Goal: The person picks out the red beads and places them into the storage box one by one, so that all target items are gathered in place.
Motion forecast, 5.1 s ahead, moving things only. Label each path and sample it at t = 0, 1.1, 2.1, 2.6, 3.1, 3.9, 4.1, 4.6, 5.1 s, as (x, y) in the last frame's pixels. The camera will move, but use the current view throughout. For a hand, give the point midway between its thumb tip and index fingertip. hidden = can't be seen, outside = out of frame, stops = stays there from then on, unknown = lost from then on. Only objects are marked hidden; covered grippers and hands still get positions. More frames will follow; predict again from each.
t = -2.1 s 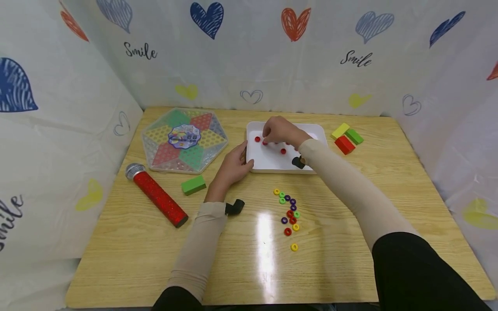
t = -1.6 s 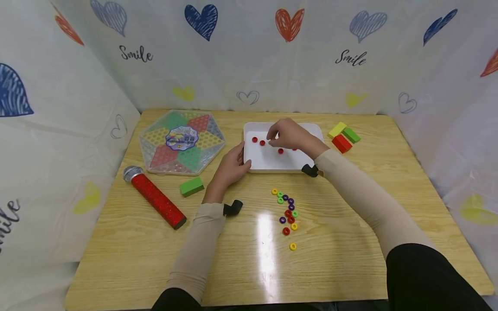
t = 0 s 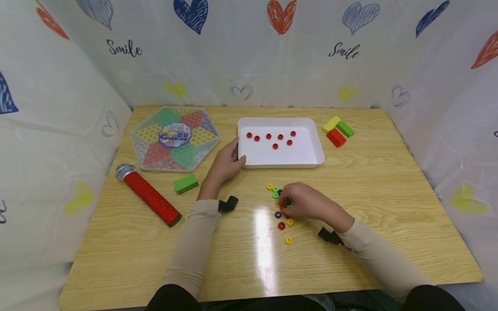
red bead: (283, 208) (279, 141) (274, 135) stops
right hand: (279, 212) (276, 142) (269, 131) (272, 127) (282, 151) (287, 212) (287, 215) (286, 219) (286, 219)

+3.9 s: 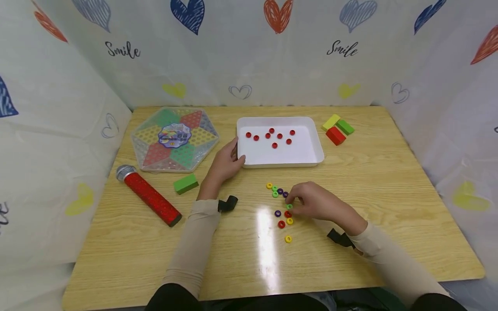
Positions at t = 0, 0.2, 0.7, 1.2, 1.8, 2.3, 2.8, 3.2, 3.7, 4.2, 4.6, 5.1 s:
red bead: (288, 214) (288, 214) (287, 214) (286, 214) (274, 158) (261, 148) (260, 145) (253, 145) stops
right hand: (287, 211) (287, 214) (285, 218) (285, 218) (274, 162) (261, 149) (262, 143) (269, 145) (282, 169) (283, 202) (278, 222) (277, 229)

